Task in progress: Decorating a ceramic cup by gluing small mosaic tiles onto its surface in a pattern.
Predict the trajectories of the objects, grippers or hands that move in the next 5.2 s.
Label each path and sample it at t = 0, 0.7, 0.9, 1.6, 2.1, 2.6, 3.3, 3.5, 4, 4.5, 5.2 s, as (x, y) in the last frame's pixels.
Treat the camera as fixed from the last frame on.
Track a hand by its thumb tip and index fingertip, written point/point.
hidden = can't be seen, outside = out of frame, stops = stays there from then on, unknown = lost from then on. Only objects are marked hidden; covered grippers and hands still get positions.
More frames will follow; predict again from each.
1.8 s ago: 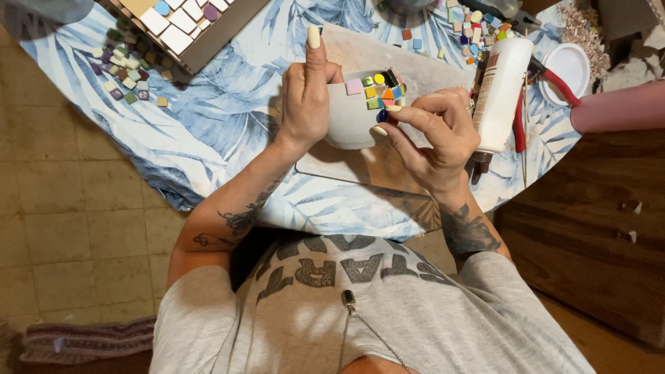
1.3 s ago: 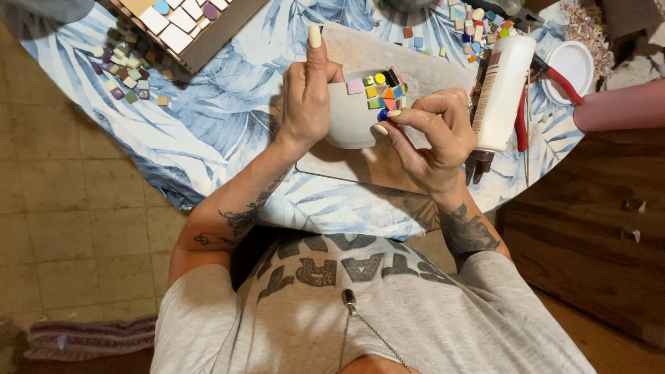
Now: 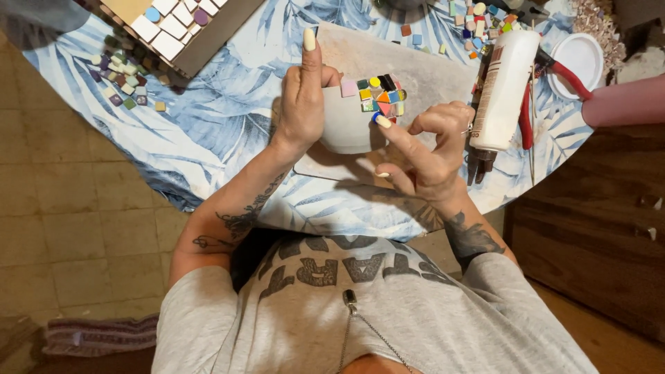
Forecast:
round blue glass tile: (376, 117) (374, 118) (374, 118) (379, 127) (385, 130) (386, 129) (386, 129) (387, 130) (385, 128) (387, 130) (368, 140)
left hand: (310, 44)/(329, 108) (310, 42)/(333, 109) (309, 42)/(334, 110) (316, 51)/(339, 113) (323, 53)/(342, 118) (327, 53)/(341, 121) (328, 57)/(345, 119) (329, 55)/(342, 119) (327, 53)/(335, 120) (328, 57)/(340, 118) (325, 54)/(344, 111)
right hand: (381, 171)/(385, 122) (378, 165)/(383, 118) (376, 161)/(382, 118) (420, 162)/(427, 128) (378, 175)/(385, 138) (380, 166)/(384, 135) (379, 165)/(385, 136) (377, 169)/(386, 136) (377, 162)/(386, 136) (376, 162)/(385, 137) (471, 174)/(507, 134)

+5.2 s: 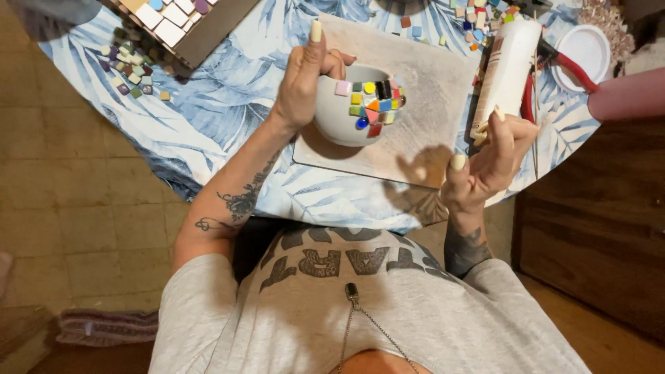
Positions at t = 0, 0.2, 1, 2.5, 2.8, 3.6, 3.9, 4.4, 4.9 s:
grey ceramic cup with mosaic tiles: (355, 106) (356, 109) (354, 106) (357, 107) (324, 119) (241, 138) (248, 132) (290, 161) (287, 162)
white glue bottle: (505, 83) (505, 83) (525, 75) (585, 110) stops
round blue glass tile: (362, 124) (358, 126) (359, 122) (362, 121) (332, 133) (245, 154) (258, 150) (306, 176) hidden
left hand: (316, 35)/(339, 96) (322, 37)/(335, 100) (320, 33)/(338, 90) (323, 36)/(342, 95) (271, 55)/(305, 113) (148, 111)/(213, 137) (152, 112)/(221, 133) (203, 144)/(268, 170) (210, 145)/(270, 167)
right hand: (462, 155)/(497, 114) (474, 159)/(498, 121) (503, 97)/(562, 62) (497, 47)/(500, 44) (488, 48)/(495, 36) (489, 46)/(491, 36) (503, 45)/(502, 36) (333, 215)/(337, 171) (316, 207)/(314, 171)

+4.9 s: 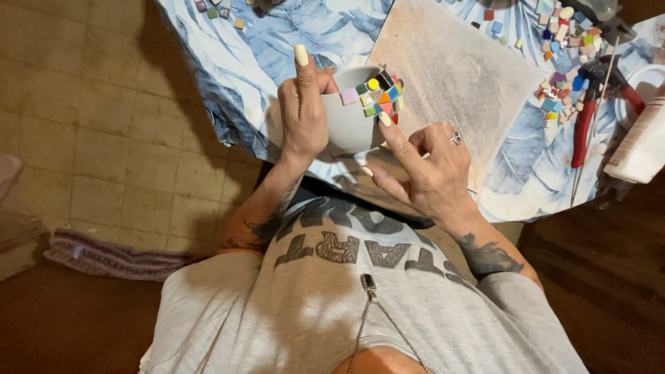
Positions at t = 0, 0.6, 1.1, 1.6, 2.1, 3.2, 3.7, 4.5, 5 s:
grey ceramic cup with mosaic tiles: (356, 109) (357, 110) (327, 50) (315, 48) stops
round blue glass tile: hidden hidden (357, 90) (341, 94) hidden hidden hidden hidden hidden
small yellow and white tile: hidden hidden hidden (417, 151) (427, 139) (427, 145) hidden hidden hidden
left hand: (303, 61)/(339, 109) (303, 63)/(339, 111) (298, 43)/(307, 65) (298, 75)/(293, 69) (400, 151)/(408, 136) (427, 147)/(427, 139) (410, 202)/(420, 153) (409, 212)/(424, 153) (405, 217)/(423, 155)
right hand: (370, 162)/(385, 122) (376, 163)/(390, 126) (414, 177)/(410, 173) (421, 154)/(411, 135) (435, 142)/(426, 117) (429, 139)/(429, 157) (442, 140)/(452, 145) (419, 93)/(428, 108) (457, 172)/(463, 171)

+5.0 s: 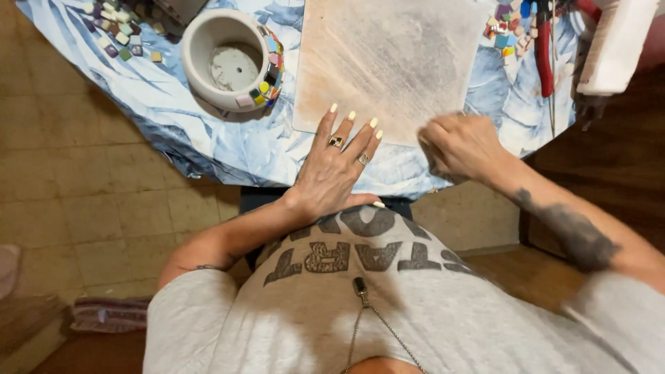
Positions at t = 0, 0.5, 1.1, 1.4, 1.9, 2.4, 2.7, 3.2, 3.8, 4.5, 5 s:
small yellow and white tile: hidden hidden hidden hidden hidden (419, 136) (417, 137) (413, 139) (404, 145) hidden hidden
left hand: (382, 202)/(379, 135) (380, 205)/(378, 131) (382, 206)/(376, 132) (380, 204)/(377, 133) (389, 200)/(381, 135) (400, 153)/(422, 122) (400, 153)/(420, 126) (399, 152)/(410, 132) (402, 150)/(406, 138) (386, 197)/(376, 138) (388, 205)/(373, 141)
right hand: (421, 141)/(428, 138) (417, 126)/(420, 131) (376, 101)/(383, 107) (393, 115)/(401, 116) (449, 154)/(457, 153) (427, 133)/(414, 146) (423, 131)/(413, 148) (425, 125)/(417, 143) (410, 135)/(409, 149) (346, 85)/(363, 96) (423, 133)/(437, 139)

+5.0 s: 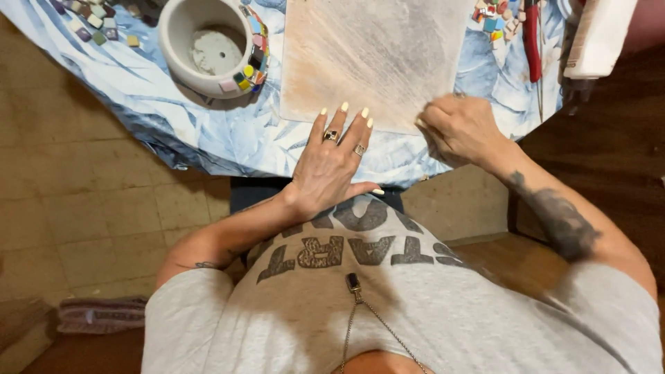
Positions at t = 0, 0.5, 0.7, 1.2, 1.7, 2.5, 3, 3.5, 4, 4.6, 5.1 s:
left hand: (381, 191)/(364, 126) (378, 193)/(364, 124) (374, 191)/(368, 122) (379, 195)/(361, 125) (377, 189)/(359, 126) (391, 142)/(405, 110) (398, 145)/(409, 123) (401, 142)/(405, 121) (381, 180)/(376, 126) (383, 190)/(374, 122) (381, 193)/(373, 123)
right hand: (415, 116)/(428, 123) (382, 100)/(392, 105) (405, 123)/(416, 120) (388, 99)/(401, 108) (301, 46)/(312, 49) (417, 122)/(405, 137) (413, 121)/(408, 139) (406, 126)/(402, 138) (390, 104)/(398, 107) (424, 116)/(426, 123) (322, 57)/(339, 65)

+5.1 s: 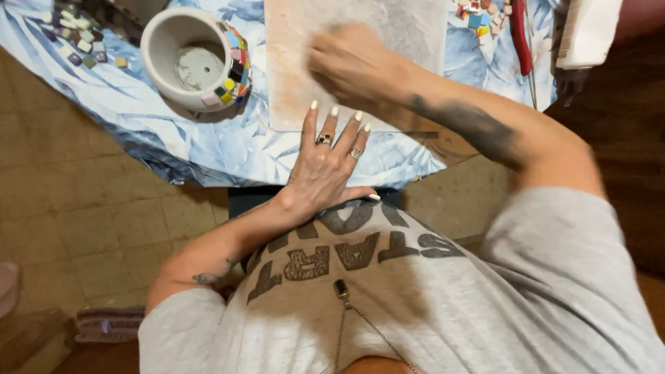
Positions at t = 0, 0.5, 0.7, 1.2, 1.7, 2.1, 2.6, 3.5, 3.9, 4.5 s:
left hand: (377, 198)/(364, 129) (379, 196)/(365, 127) (377, 195)/(362, 128) (374, 197)/(363, 128) (380, 193)/(367, 130) (382, 140)/(389, 105) (375, 141)/(396, 114) (382, 160)/(379, 123) (376, 188)/(362, 131) (376, 197)/(364, 127)
right hand: (310, 67)/(328, 74) (315, 69)/(325, 78) (299, 65)/(314, 68) (321, 69)/(335, 76) (453, 134)/(460, 126) (403, 116)/(395, 131) (397, 121)/(394, 137) (392, 123)/(390, 133) (398, 121)/(408, 117) (417, 113)/(421, 121)

